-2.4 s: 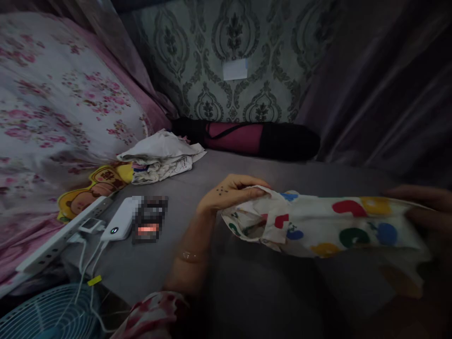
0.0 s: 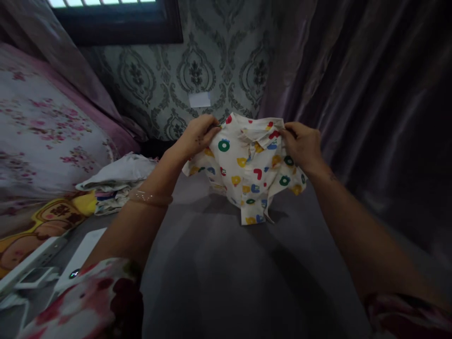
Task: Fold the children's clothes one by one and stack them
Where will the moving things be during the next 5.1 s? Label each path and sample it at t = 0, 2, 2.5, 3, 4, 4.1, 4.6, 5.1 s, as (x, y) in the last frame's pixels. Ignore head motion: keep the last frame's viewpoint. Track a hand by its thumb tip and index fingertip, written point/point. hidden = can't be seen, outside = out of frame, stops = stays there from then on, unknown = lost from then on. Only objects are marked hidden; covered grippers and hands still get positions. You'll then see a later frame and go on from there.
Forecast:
white children's shirt with colorful letter print: (250, 168) (256, 162) (258, 147) (254, 196) (240, 228) (240, 227) stops
left hand: (220, 131)/(220, 131) (224, 101)/(225, 106) (220, 88)/(221, 88) (196, 66)/(194, 60) (220, 181)/(220, 182) (220, 180)/(220, 181) (226, 178)/(224, 183) (226, 179)/(226, 179)
right hand: (280, 130)/(276, 131) (299, 100)/(299, 106) (322, 96)/(311, 96) (327, 90)/(312, 89) (257, 185)/(252, 184) (258, 184)/(252, 183) (252, 181)/(253, 185) (248, 181)/(252, 181)

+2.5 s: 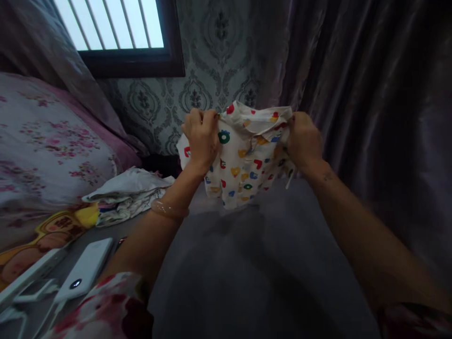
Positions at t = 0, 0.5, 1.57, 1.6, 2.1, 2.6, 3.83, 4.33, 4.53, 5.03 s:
white children's shirt with colorful letter print: (244, 158) (239, 190) (237, 237) (237, 236) (238, 236) (237, 234) stops
left hand: (215, 116)/(216, 116) (199, 106)/(197, 100) (217, 192)/(217, 192) (217, 191)/(217, 192) (223, 189)/(221, 194) (223, 189)/(222, 190) (194, 197)/(192, 195) (194, 200)/(191, 198) (191, 197)/(189, 200) (222, 200)/(221, 194)
right hand: (291, 121)/(285, 121) (289, 119)/(282, 117) (252, 194)/(247, 194) (252, 194)/(247, 193) (247, 191)/(248, 195) (243, 191)/(247, 191) (275, 200)/(274, 199) (277, 202)/(277, 203) (277, 203)/(281, 204) (242, 201)/(243, 196)

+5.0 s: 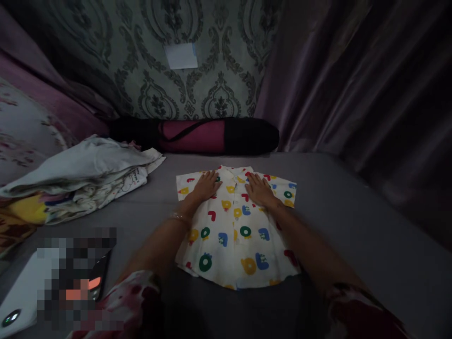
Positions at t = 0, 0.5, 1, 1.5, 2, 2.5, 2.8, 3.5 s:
left hand: (221, 182)/(219, 173) (197, 183)/(196, 176) (197, 187)/(194, 179) (197, 188)/(196, 180) (197, 188)/(195, 179) (197, 187)/(195, 180) (179, 181)/(178, 180) (187, 245)/(177, 257)
right hand: (246, 184)/(248, 176) (268, 182)/(273, 176) (240, 175)/(249, 169) (221, 179)/(224, 170) (215, 174)/(220, 166) (227, 173)/(234, 166) (237, 180)/(240, 170) (288, 252)/(293, 259)

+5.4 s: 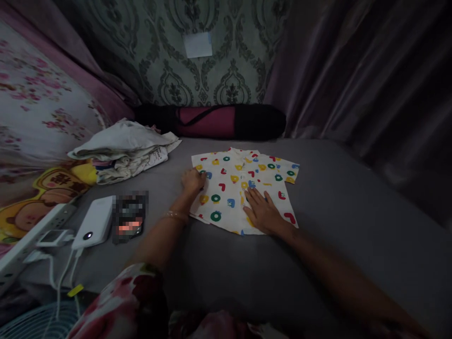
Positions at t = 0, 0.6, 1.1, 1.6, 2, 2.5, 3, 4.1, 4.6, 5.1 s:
right hand: (246, 207)/(245, 191) (231, 222)/(227, 205) (233, 212)/(228, 197) (230, 227)/(229, 207) (225, 239)/(217, 221) (250, 201)/(251, 189) (265, 170)/(271, 164) (236, 170)/(239, 162) (229, 195)/(231, 183) (239, 213)/(239, 196)

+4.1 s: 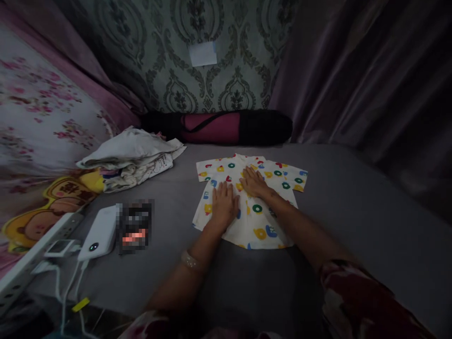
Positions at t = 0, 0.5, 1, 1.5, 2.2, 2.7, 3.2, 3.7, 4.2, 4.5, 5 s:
left hand: (238, 197)/(232, 187) (224, 197)/(220, 189) (218, 213)/(215, 198) (229, 192)/(223, 191) (311, 182)/(303, 176) (300, 172)/(300, 172) (269, 159)/(270, 158) (251, 166)/(250, 167) unknown
right hand: (241, 177)/(244, 168) (235, 204)/(236, 191) (245, 224)/(245, 205) (292, 209)/(289, 203) (297, 223)/(297, 227) (293, 229)/(293, 227) (288, 229)/(285, 222) (283, 239)/(273, 235) (282, 227)/(278, 233) (267, 187)/(263, 180) (259, 171)/(265, 165)

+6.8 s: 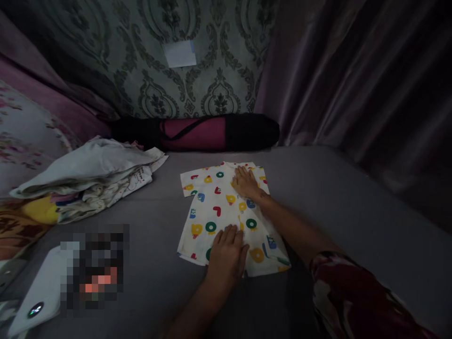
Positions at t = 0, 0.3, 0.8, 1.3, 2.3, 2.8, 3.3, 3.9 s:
white children's shirt with colorful letter print: (232, 213) (232, 213) (232, 213) (232, 213) (229, 215) (232, 211) (233, 212) (241, 215)
left hand: (244, 244)/(243, 232) (244, 245)/(243, 233) (239, 239)/(240, 236) (220, 225)/(220, 220) (190, 223)/(185, 228) (191, 224)/(189, 228) (188, 230)/(189, 231) (211, 234)/(213, 230)
right hand: (234, 177)/(236, 168) (242, 178)/(244, 170) (255, 196)/(257, 185) (258, 215)/(260, 201) (199, 193)/(201, 200) (179, 187)/(184, 182) (193, 178)/(192, 177) (228, 169)/(224, 166)

